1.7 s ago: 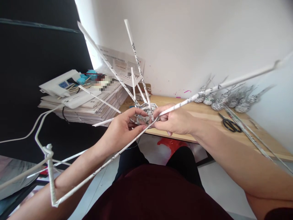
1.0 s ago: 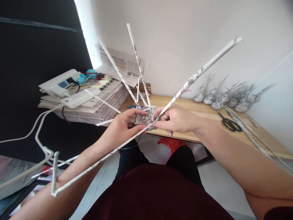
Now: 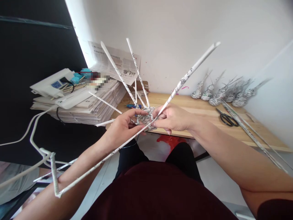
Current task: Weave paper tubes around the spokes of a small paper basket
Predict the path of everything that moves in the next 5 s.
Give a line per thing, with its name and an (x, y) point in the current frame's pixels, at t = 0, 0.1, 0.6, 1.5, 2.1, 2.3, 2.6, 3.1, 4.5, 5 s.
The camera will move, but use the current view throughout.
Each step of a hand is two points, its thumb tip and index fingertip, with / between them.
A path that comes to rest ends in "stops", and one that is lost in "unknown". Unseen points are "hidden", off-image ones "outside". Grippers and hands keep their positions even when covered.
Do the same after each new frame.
small woven paper basket with spokes: (146, 118) (146, 118) (148, 120) (159, 125) (163, 127) (164, 127) (165, 125) (160, 121) (164, 138) (168, 145)
left hand: (151, 126)/(147, 115) (150, 126)/(147, 114) (149, 125)/(147, 112) (155, 127)/(155, 115) (158, 129)/(160, 114) (157, 129)/(160, 112) (157, 128)/(158, 110) (157, 125)/(156, 105) (145, 142)/(149, 124) (171, 141)/(168, 130)
right hand: (153, 127)/(153, 122) (153, 127)/(154, 121) (155, 126)/(151, 119) (157, 115)/(155, 115) (165, 110)/(164, 114) (167, 111)/(164, 111) (177, 109)/(176, 114) (180, 136)/(179, 135) (172, 145)/(174, 140) (172, 153)/(173, 148)

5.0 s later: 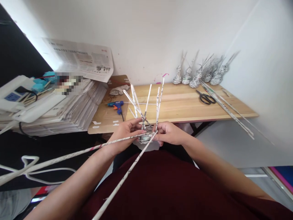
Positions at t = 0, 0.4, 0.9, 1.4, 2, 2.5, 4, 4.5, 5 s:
small woven paper basket with spokes: (147, 134) (150, 132) (148, 134) (147, 129) (151, 127) (150, 128) (148, 135) (147, 138) (148, 141)
left hand: (148, 131)/(147, 120) (150, 135)/(145, 131) (146, 134)/(141, 133) (134, 117)/(137, 117) (144, 128)/(147, 123) (138, 121)/(133, 109) (148, 135)/(148, 134) (147, 133)/(148, 135) (144, 131)/(144, 133)
right hand: (151, 142)/(154, 136) (153, 140)/(156, 137) (150, 140)/(154, 137) (149, 135)/(154, 133) (154, 134)/(158, 133) (155, 135)/(158, 135) (151, 139)/(156, 137) (151, 140)/(155, 138) (157, 136)/(152, 135)

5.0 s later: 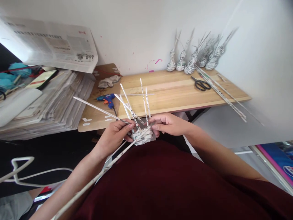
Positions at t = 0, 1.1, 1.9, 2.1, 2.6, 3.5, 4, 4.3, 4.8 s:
small woven paper basket with spokes: (143, 134) (143, 148) (150, 82) (153, 86) (145, 90) (147, 89) (142, 77) (142, 82) (145, 81)
left hand: (137, 124)/(138, 127) (143, 141)/(140, 140) (155, 73)/(151, 76) (154, 82)/(150, 82) (150, 95)/(146, 95) (146, 89)/(145, 89) (139, 78)/(139, 81) (140, 84)/(140, 87) (141, 82)/(140, 84)
right hand: (151, 128)/(147, 127) (144, 147)/(146, 144) (161, 76)/(160, 78) (158, 75)/(159, 79) (148, 88)/(148, 89) (154, 87)/(150, 88) (144, 81)/(146, 84) (144, 85)/(147, 88) (158, 63)/(158, 73)

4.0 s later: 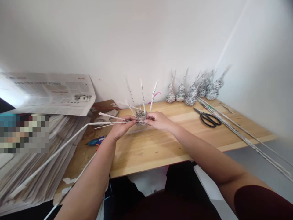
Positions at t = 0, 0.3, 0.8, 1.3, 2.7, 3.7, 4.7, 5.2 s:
small woven paper basket with spokes: (141, 118) (141, 121) (144, 122) (147, 122) (147, 121) (149, 121) (148, 117) (148, 117)
left hand: (138, 121)/(137, 123) (140, 126)/(139, 127) (140, 123)/(140, 123) (141, 123)/(141, 124) (141, 120)/(142, 118) (146, 117)/(147, 119) (138, 116)/(134, 118) (143, 121)/(140, 119)
right hand: (144, 121)/(146, 124) (144, 124)/(148, 127) (157, 104)/(158, 112) (151, 119)/(148, 117) (150, 125)/(153, 125) unknown

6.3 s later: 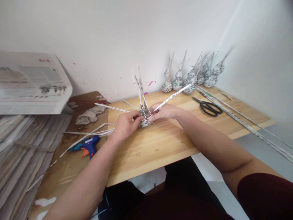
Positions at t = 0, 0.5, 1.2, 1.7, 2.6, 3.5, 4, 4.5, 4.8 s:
right hand: (149, 122)/(149, 118) (146, 122)/(150, 119) (146, 121)/(146, 119) (146, 118)/(148, 116) (148, 103)/(154, 109) (144, 117)/(146, 118) (148, 104)/(152, 109) stops

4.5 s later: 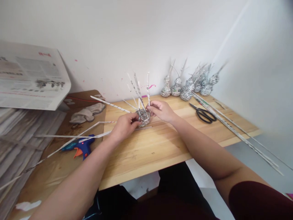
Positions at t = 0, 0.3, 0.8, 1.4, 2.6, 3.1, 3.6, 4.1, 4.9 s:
small woven paper basket with spokes: (143, 118) (143, 118) (145, 119) (145, 120) (145, 120) (144, 119) (145, 120) (144, 119) (149, 105)
left hand: (141, 122)/(139, 124) (140, 122)/(139, 123) (141, 123)/(140, 124) (140, 123)/(139, 124) (139, 123)/(138, 126) (139, 123)/(138, 125) (142, 122)/(142, 116) (140, 123)/(145, 120) (139, 115)/(136, 108)

